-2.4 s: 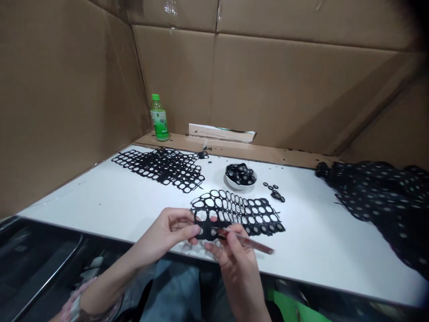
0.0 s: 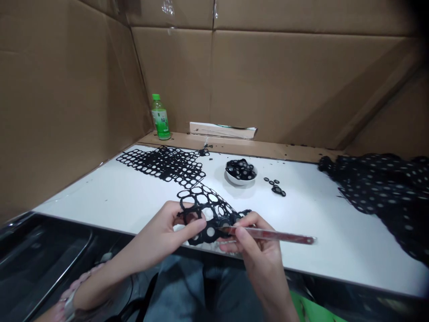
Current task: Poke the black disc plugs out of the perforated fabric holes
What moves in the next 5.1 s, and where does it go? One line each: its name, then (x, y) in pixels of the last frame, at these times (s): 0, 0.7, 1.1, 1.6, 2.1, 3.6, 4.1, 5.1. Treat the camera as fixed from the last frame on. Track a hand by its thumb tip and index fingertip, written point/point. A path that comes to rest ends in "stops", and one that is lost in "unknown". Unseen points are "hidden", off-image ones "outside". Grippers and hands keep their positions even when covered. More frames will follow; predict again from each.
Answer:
black perforated sheet: (209, 213) (206, 209) (217, 207) (207, 207) (212, 207) (207, 208) (202, 208) (198, 217)
red craft knife: (268, 235) (266, 231) (278, 263) (267, 232) (272, 238) (274, 232) (277, 240) (289, 269)
left hand: (203, 219)/(196, 223) (200, 223)/(194, 219) (203, 223)/(198, 231) (198, 216)/(195, 214) (211, 224)/(204, 223) (201, 212)/(196, 225) (209, 215)/(204, 224) (184, 233)/(202, 228)
right hand: (236, 228)/(239, 232) (232, 223)/(234, 228) (225, 230)/(225, 238) (228, 221)/(229, 228) (244, 224)/(242, 228) (242, 218)/(241, 222) (242, 222)/(241, 227) (232, 230)/(232, 234)

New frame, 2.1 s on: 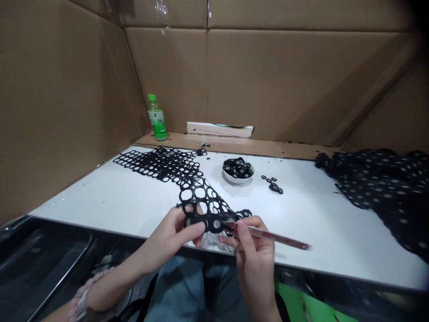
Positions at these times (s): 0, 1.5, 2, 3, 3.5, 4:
black perforated sheet: (208, 206) (202, 207) (198, 207) (194, 216) (192, 215) (194, 209)
red craft knife: (267, 235) (268, 229) (271, 237) (283, 266) (269, 233) (262, 229)
left hand: (206, 223)/(200, 223) (197, 212)/(192, 224) (205, 214)/(200, 223) (181, 232)/(199, 227) (193, 221)/(193, 212) (200, 222)/(202, 216)
right hand: (239, 222)/(238, 226) (237, 216)/(236, 220) (237, 220)/(236, 225) (227, 228)/(227, 232) (234, 217)/(235, 222) (236, 215)/(235, 219)

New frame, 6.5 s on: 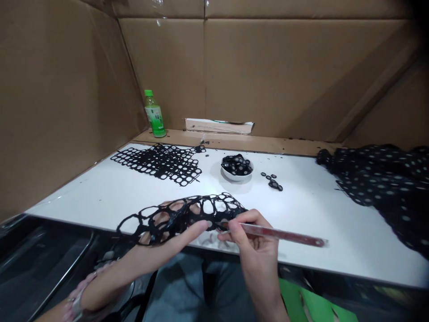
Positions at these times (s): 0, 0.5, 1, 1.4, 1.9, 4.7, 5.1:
black perforated sheet: (188, 215) (193, 218) (187, 211) (184, 218) (182, 220) (178, 222) (182, 209)
red craft knife: (273, 233) (275, 270) (275, 237) (278, 239) (288, 252) (287, 249) (279, 230)
left hand: (202, 216)/(198, 211) (186, 224)/(196, 217) (204, 214)/(199, 209) (200, 220)/(195, 213) (190, 232)/(200, 221) (174, 231)/(189, 221) (194, 216)/(189, 210)
right hand: (230, 218)/(233, 227) (219, 224)/(219, 235) (233, 219)/(234, 229) (235, 224)/(235, 232) (234, 224)/(234, 232) (233, 222)/(235, 233) (250, 213)/(249, 220)

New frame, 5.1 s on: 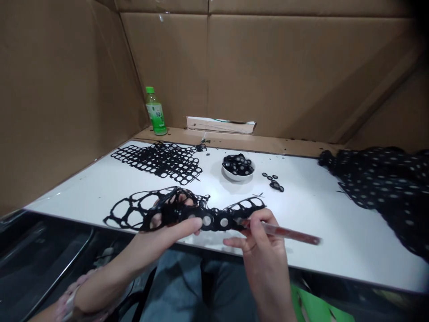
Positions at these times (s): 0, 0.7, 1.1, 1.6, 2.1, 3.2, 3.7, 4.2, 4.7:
black perforated sheet: (182, 208) (192, 209) (194, 209) (190, 211) (182, 213) (186, 210) (179, 226) (187, 205) (187, 207)
red craft knife: (282, 233) (295, 242) (293, 247) (294, 273) (289, 254) (298, 256) (261, 276) (296, 258) (297, 260)
left hand: (194, 215)/(189, 209) (203, 218)/(196, 228) (213, 224)/(213, 207) (207, 225)/(203, 201) unknown
right hand: (251, 214)/(250, 221) (252, 219)/(254, 229) (243, 221)/(246, 231) (233, 230)/(235, 241) (233, 227)/(235, 236) (238, 224)/(238, 234) (222, 228)/(221, 240) (238, 230)/(239, 236) (236, 227)/(238, 236)

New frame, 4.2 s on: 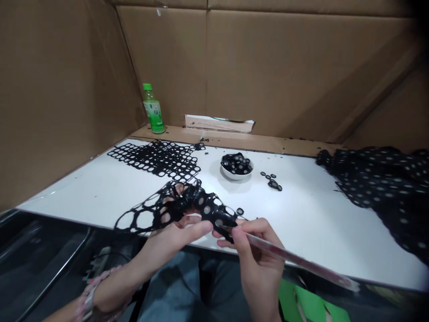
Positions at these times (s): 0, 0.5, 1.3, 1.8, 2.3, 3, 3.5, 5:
black perforated sheet: (182, 204) (183, 206) (179, 206) (184, 202) (181, 201) (197, 217) (223, 180) (274, 210)
red craft knife: (292, 258) (292, 259) (278, 260) (281, 245) (282, 241) (289, 162) (296, 103) (396, 159)
small black ring disc: (240, 212) (240, 212) (240, 212) (240, 212) (240, 212) (240, 212) (240, 212) (251, 162)
left hand: (209, 217)/(210, 218) (199, 216)/(199, 200) (189, 213)/(195, 212) unknown
right hand: (233, 229)/(235, 236) (232, 226)/(233, 235) (222, 222)/(220, 231) (235, 220)/(234, 228) (241, 219)/(241, 226) (261, 160)/(268, 167) (252, 113)/(263, 121) (370, 167)/(369, 175)

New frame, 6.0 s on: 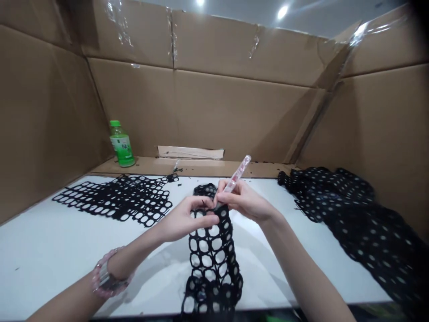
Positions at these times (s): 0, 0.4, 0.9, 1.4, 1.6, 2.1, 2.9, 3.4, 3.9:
black perforated sheet: (213, 258) (182, 258) (186, 260) (187, 263) (184, 268) (186, 256) (205, 257) (202, 246) (214, 225)
red craft knife: (235, 179) (209, 201) (211, 209) (226, 218) (229, 239) (236, 199) (232, 235) (231, 230) (256, 205)
small black ring disc: hidden (173, 202) (172, 217) (175, 221) (174, 225) (178, 209) (208, 211) (202, 211) hidden
left hand: (219, 219)/(214, 220) (174, 209)/(172, 219) (173, 215)/(164, 231) (174, 220)/(165, 239) (173, 226)/(160, 245) (177, 208)/(167, 222) (208, 213)/(212, 213) (198, 199)/(198, 213) (209, 190)/(210, 189)
right hand: (216, 195)/(223, 198) (190, 202)/(196, 210) (184, 210)/(189, 220) (191, 214)/(195, 226) (184, 224)/(189, 237) (213, 191)/(205, 207) (210, 214)/(222, 220) (207, 214)/(224, 219) (226, 188)/(243, 194)

